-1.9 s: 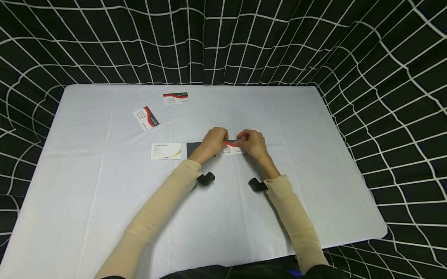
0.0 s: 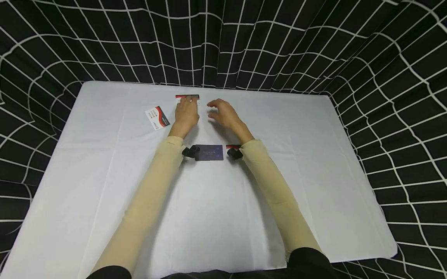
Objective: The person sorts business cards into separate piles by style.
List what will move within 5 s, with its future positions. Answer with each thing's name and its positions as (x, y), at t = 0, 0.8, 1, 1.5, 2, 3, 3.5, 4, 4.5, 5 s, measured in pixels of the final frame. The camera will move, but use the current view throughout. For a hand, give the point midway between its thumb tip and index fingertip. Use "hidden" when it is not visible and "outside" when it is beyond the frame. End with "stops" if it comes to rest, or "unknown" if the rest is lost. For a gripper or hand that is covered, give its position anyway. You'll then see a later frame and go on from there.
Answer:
red, black and white business card: (187, 99) (187, 101) (187, 102) (193, 104) (204, 115) (232, 144) (239, 151) (242, 152) (243, 152) (239, 153)
left hand: (201, 106) (189, 103) (189, 102) (193, 102) (204, 111) (231, 138) (237, 145) (238, 146) (239, 148) (225, 136)
right hand: (212, 110) (196, 103) (194, 100) (203, 101) (215, 112) (244, 141) (250, 147) (252, 148) (253, 151) (237, 145)

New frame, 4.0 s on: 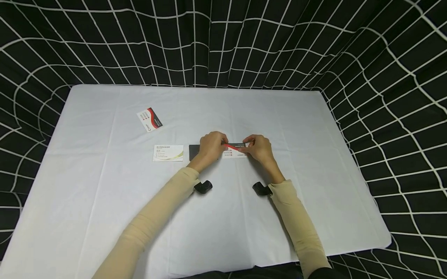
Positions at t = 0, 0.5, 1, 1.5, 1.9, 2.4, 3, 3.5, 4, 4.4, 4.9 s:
red, black and white business card: (149, 119) (149, 119) (149, 119) (149, 119) (150, 119) (145, 119) (141, 121) (159, 127) (198, 134) (229, 144) (236, 150)
left hand: (232, 145) (233, 147) (218, 135) (171, 120) (151, 111) (149, 113) (141, 111) (159, 121) (197, 130) (226, 140) (234, 145)
right hand: (246, 146) (246, 149) (230, 144) (195, 140) (168, 133) (153, 128) (153, 123) (171, 123) (211, 129) (241, 139) (248, 145)

